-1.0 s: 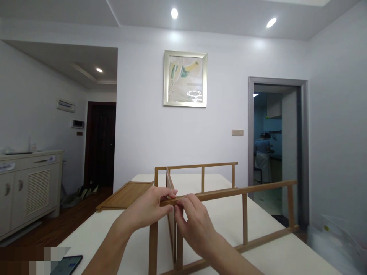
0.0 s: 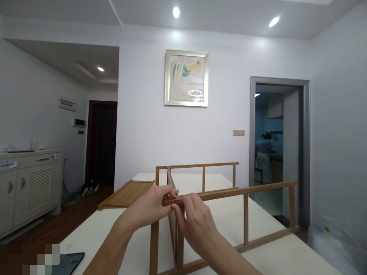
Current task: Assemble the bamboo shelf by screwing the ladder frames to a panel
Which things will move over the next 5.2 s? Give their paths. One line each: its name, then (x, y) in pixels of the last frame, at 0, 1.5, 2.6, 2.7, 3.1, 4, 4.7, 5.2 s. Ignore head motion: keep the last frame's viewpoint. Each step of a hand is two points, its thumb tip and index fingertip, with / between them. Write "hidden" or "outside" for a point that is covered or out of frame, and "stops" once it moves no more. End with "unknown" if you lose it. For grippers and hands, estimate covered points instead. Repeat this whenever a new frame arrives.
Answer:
right hand: (177, 205)/(178, 207) (179, 203)/(179, 210) (181, 205)/(179, 207) (181, 204)/(179, 208) (179, 203)/(180, 209) (182, 206)/(177, 206) (185, 220)/(189, 228) (205, 246)/(204, 249)

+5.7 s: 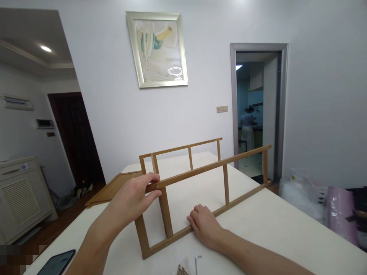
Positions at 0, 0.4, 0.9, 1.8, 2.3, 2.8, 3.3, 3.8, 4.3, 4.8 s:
left hand: (158, 190)/(159, 183) (161, 190)/(157, 188) (158, 188)/(155, 189) (156, 189)/(159, 186) (157, 186)/(160, 190) (157, 185)/(162, 189) (157, 188)/(158, 188) (158, 186)/(160, 190) (157, 185)/(162, 191) (157, 188)/(158, 188)
right hand: (190, 215)/(193, 221) (189, 216)/(194, 223) (189, 216)/(193, 224) (183, 223)/(183, 226) (179, 234)/(174, 234) stops

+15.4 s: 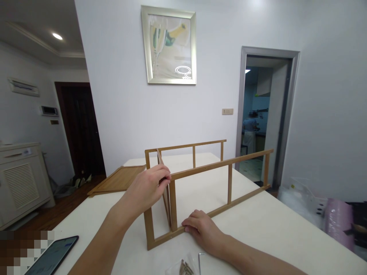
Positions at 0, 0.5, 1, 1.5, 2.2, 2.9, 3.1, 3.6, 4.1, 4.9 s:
left hand: (167, 177)/(171, 183) (167, 177)/(173, 182) (167, 176)/(172, 182) (166, 175)/(174, 179) (165, 178)/(168, 183) (165, 177)/(169, 180) (166, 177)/(170, 180) (165, 178)/(169, 182) (170, 229)/(174, 230) (163, 229)/(170, 234)
right hand: (187, 226)/(182, 227) (186, 226)/(181, 227) (187, 226)/(182, 227) (187, 226)/(182, 227) (187, 226)/(182, 227) (186, 226)/(181, 228) (186, 226)/(181, 228) (187, 227)/(181, 228) (187, 227)/(181, 224) (187, 241)/(180, 244)

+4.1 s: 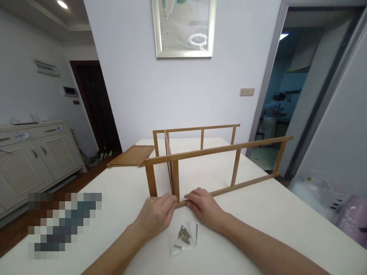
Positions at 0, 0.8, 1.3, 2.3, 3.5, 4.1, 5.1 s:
bamboo shelf assembly (two ladder frames and a panel): (208, 168) (206, 167) (205, 168) (204, 169) (204, 167) (203, 164) (203, 161)
small metal screw: hidden hidden (180, 230) hidden hidden (185, 201) (186, 196)
left hand: (173, 201)/(177, 202) (168, 201)/(174, 205) (168, 201)/(171, 204) (162, 181)/(165, 188) (160, 212)/(165, 200) (164, 205)/(161, 200) (168, 197)/(161, 195)
right hand: (190, 202)/(185, 199) (188, 213)/(182, 214) (187, 227)/(180, 229) (191, 199)/(186, 203) (191, 199)/(188, 202) (190, 198)/(186, 202) (193, 196)/(187, 198)

